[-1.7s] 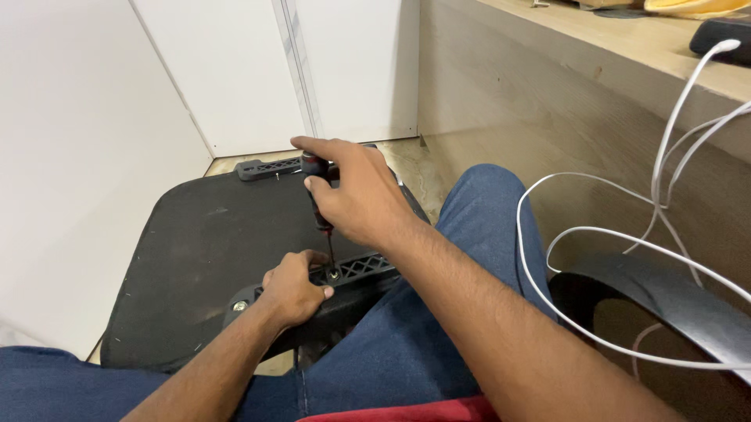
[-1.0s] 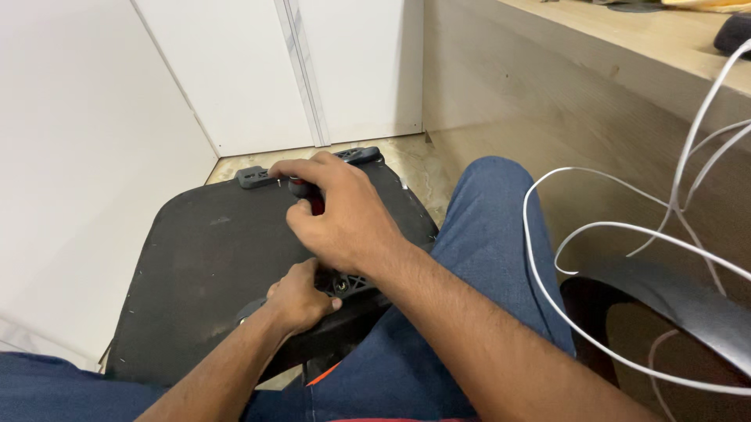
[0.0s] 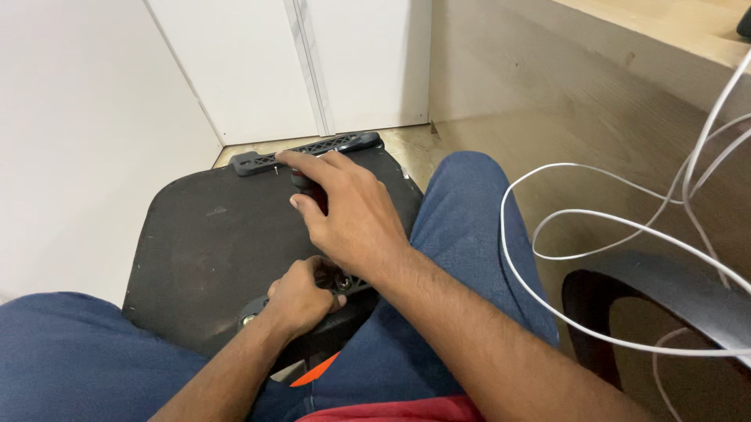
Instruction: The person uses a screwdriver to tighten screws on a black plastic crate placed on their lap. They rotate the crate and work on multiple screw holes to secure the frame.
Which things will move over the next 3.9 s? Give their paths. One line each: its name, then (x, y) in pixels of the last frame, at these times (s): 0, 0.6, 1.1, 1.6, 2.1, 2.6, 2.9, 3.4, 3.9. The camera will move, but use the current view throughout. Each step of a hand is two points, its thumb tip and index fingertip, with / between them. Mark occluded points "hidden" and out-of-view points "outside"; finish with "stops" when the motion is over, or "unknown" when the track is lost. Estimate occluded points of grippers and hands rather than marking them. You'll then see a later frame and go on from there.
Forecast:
red and black screwdriver: (315, 202) (305, 205) (310, 207) (311, 207) (307, 209) (314, 209) (311, 214) stops
black chair seat with plastic brackets: (264, 240) (263, 250) (260, 253) stops
left hand: (341, 301)/(333, 274) (343, 285)/(333, 276) (345, 274)/(332, 273) (347, 275)/(329, 279) (344, 272)/(329, 277) (342, 276)/(323, 276) (344, 261)/(333, 255) (319, 222)/(309, 201) (305, 215)/(293, 199)
right hand: (295, 199)/(282, 156) (289, 210)/(273, 173) (289, 196)/(272, 156) (290, 195)/(266, 160) (285, 198)/(257, 166) (291, 199)/(267, 170) (278, 205)/(278, 173) (292, 183)/(281, 143) (275, 200)/(292, 175)

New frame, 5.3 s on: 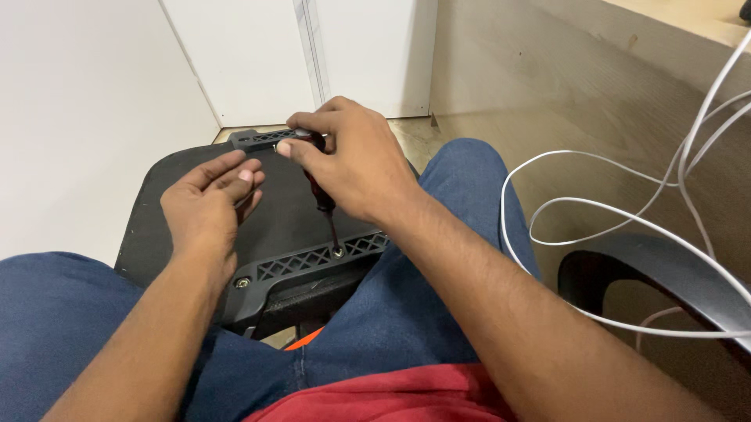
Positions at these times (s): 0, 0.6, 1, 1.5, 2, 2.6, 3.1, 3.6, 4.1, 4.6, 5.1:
left hand: (245, 174)/(244, 155) (291, 200)/(293, 170) (325, 193)/(303, 160) (328, 188)/(308, 147) (320, 184)/(291, 139) (334, 192)/(279, 140) (312, 197)/(285, 137) (316, 194)/(270, 144) (313, 182)/(276, 143) (325, 195)/(275, 146) (322, 194)/(279, 144)
right hand: (287, 149)/(295, 125) (324, 159)/(314, 116) (320, 164)/(320, 127) (312, 173)/(319, 132) (310, 167)/(327, 135) (321, 166)/(293, 147) (322, 167)/(316, 132) (325, 174)/(301, 145) (311, 179)/(324, 147) (303, 181)/(308, 158) (302, 175)/(296, 151)

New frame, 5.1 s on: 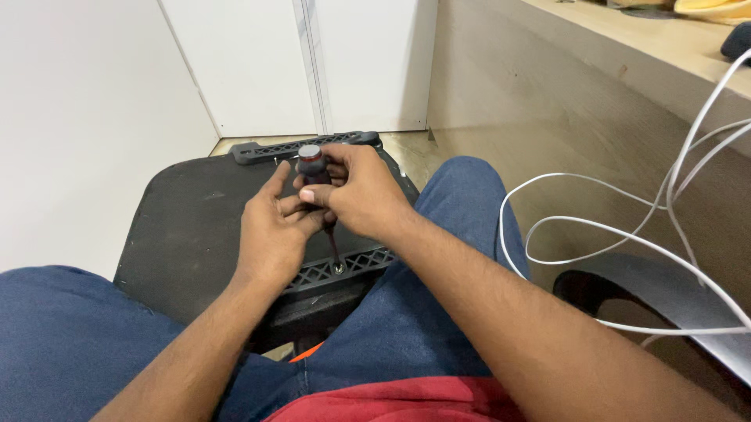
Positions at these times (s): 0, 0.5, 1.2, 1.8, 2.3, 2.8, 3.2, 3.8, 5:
left hand: (325, 211)/(283, 163) (320, 213)/(291, 159) (317, 208)/(320, 189) (318, 206)/(317, 204) (313, 204)/(319, 195) (310, 204)/(323, 207) (314, 206)/(325, 201) (319, 210)/(328, 203) (321, 206)/(337, 201)
right hand: (305, 193)/(300, 170) (302, 190)/(321, 169) (301, 180)/(281, 148) (298, 188)/(283, 163) (298, 185)/(288, 156) (302, 177)/(298, 151) (295, 166)/(285, 152) (300, 170)/(282, 156) (305, 178)/(288, 163)

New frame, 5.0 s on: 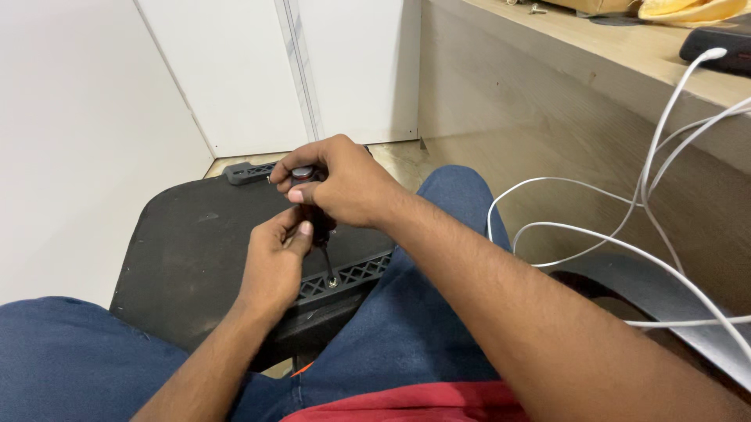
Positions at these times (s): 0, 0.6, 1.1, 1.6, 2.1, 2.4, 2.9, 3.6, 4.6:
red and black screwdriver: (315, 218) (315, 214) (313, 213) (306, 214) (309, 216) (324, 192) (404, 160) (414, 170) (411, 176)
left hand: (311, 220)/(327, 214) (307, 218)/(318, 220) (316, 215)/(323, 203) (320, 222)/(314, 212) (306, 224)/(317, 218) (316, 259)/(314, 218) (326, 283)/(323, 249) (315, 290)/(316, 263) (320, 293)/(320, 270)
right hand: (293, 195)/(276, 181) (290, 194)/(299, 172) (297, 177)/(270, 160) (291, 186)/(278, 172) (286, 191)/(301, 164) (305, 191)/(320, 149) (397, 146)/(417, 122) (403, 151)/(426, 118) (401, 162)/(419, 132)

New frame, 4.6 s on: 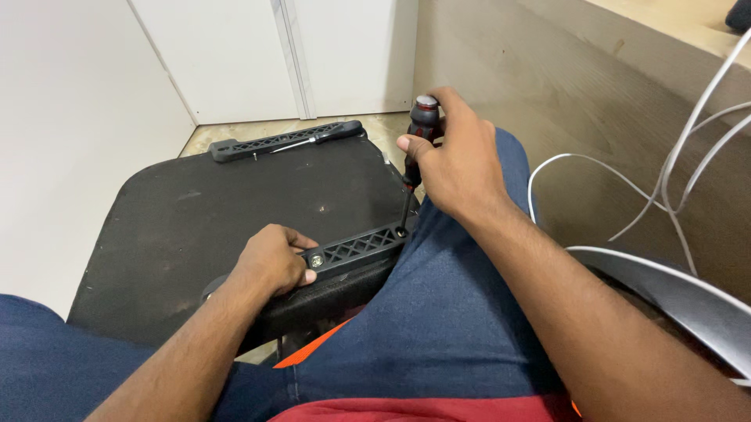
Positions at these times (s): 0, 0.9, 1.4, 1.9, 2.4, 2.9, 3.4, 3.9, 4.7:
red and black screwdriver: (414, 157) (402, 162) (410, 153) (399, 152) (380, 158) (396, 154) (346, 143) (249, 181) (149, 199)
black chair seat with plastic brackets: (246, 232) (248, 232) (247, 231) (248, 232) (245, 231) (247, 232) (263, 221) (260, 221) (266, 219)
left hand: (313, 278)/(312, 253) (316, 283)/(309, 247) (317, 281)/(309, 242) (319, 282)/(310, 243) (317, 281)/(310, 242) (316, 281)/(309, 242) (229, 287)/(223, 257) (209, 280)/(218, 262) (208, 275)/(220, 261)
right hand: (404, 141)/(425, 107) (393, 90)/(392, 127) (409, 72)/(410, 100) (394, 136)/(386, 94) (372, 151)/(362, 104) (380, 150)/(395, 95) (338, 138)/(347, 73) (245, 178)/(254, 125) (115, 195)/(84, 135)

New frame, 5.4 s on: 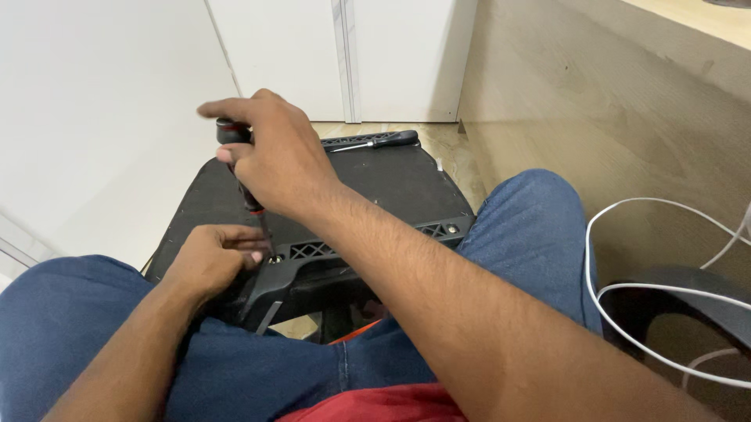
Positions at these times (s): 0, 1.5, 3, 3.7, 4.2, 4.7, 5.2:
left hand: (258, 259)/(265, 231) (249, 187)/(250, 175) (235, 184)/(242, 169) (236, 180)/(245, 167) (230, 179)/(253, 173) (245, 194)/(240, 175) (228, 183)/(242, 167)
right hand: (220, 147)/(202, 110) (214, 135)/(211, 109) (218, 132)/(204, 101) (214, 129)/(209, 112) (202, 139)/(215, 120) (214, 137)/(196, 125) (216, 139)/(206, 123)

